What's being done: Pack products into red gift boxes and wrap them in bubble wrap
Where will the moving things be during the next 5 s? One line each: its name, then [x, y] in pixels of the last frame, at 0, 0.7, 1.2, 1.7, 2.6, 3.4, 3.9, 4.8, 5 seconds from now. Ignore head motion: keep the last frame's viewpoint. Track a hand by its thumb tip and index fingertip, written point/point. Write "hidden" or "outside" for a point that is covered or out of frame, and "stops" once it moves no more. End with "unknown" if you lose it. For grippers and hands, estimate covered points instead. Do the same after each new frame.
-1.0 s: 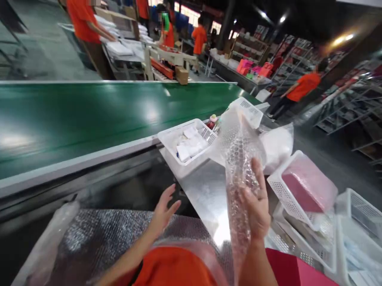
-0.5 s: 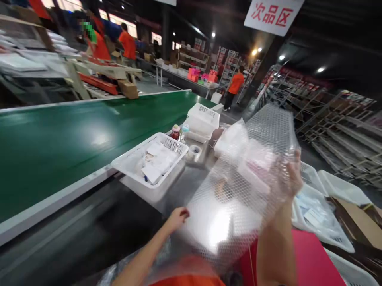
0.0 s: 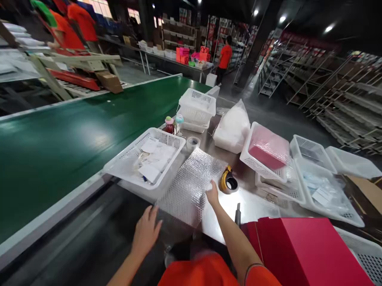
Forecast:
bubble wrap sheet: [191, 187] [193, 188] [185, 192] [185, 192] [185, 192] [185, 192] [177, 213] [181, 212] [200, 160]
red gift box: [316, 253] [316, 253] [319, 281] [265, 227] [210, 172] [204, 168] [192, 186] stops
left hand: [158, 219]/[156, 208] [183, 219]/[181, 207] [184, 217]/[183, 205] [185, 218]/[184, 201] [185, 202]/[184, 190] [173, 216]/[174, 205] [171, 215]/[172, 207] [169, 202]/[171, 197] [181, 197]/[176, 187]
right hand: [207, 190]/[208, 179] [264, 232]/[278, 215] outside unknown

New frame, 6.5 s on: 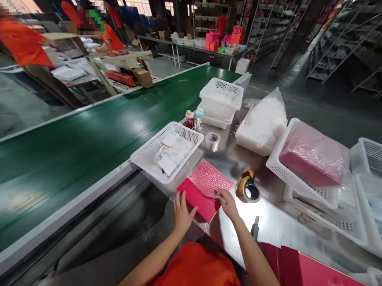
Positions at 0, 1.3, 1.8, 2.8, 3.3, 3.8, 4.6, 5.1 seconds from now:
bubble wrap sheet: [209, 180] [211, 177] [227, 161] [232, 158] [232, 156] [231, 150] [224, 156] [216, 172]
red gift box: [204, 189] [208, 184] [224, 167] [223, 166] [220, 169] [215, 175] stops
left hand: [194, 205]/[187, 192] [197, 194]/[196, 194] [209, 191]/[207, 184] [214, 170]/[214, 173] [213, 173]/[209, 176] [206, 180]/[202, 182] [206, 185]/[203, 188] [207, 184]/[205, 188]
right hand: [219, 196]/[215, 196] [207, 211]/[211, 191] [223, 187]/[229, 171] [225, 175]/[231, 166] [228, 172]/[235, 165] [236, 164]/[243, 156] [235, 167]/[231, 165] [215, 197]/[209, 191]

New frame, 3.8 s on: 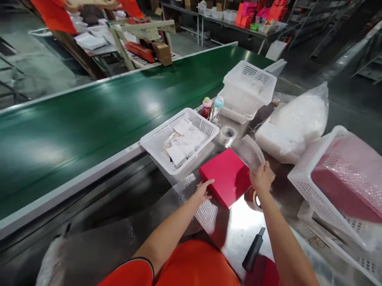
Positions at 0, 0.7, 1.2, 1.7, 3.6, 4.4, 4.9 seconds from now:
bubble wrap sheet: [249, 153] [242, 160] [228, 174] [228, 175] [237, 174] [230, 173] [221, 175]
red gift box: [226, 176] [226, 177] [228, 176] [226, 176] [236, 177] [230, 178] [224, 177]
left hand: [215, 179]/[210, 181] [213, 184]/[210, 186] [216, 184]/[212, 188] [220, 183]/[216, 186] [225, 182]/[221, 181] [217, 169]/[225, 177] unknown
right hand: [252, 170]/[262, 162] [253, 175]/[247, 171] [222, 200]/[216, 192] [218, 206]/[214, 193] [249, 169]/[255, 158] [234, 180]/[248, 165] [218, 195]/[235, 175]

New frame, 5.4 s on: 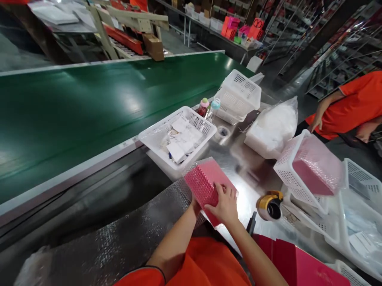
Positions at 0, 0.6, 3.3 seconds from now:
bubble wrap sheet: [208, 185] [212, 182] [216, 180]
red gift box: [209, 188] [215, 184] [219, 178]
left hand: [199, 181]/[210, 185] [177, 202]/[179, 203] [190, 198]/[191, 184]
right hand: [206, 204]/[213, 183] [206, 205]/[208, 190] [243, 228]/[241, 221]

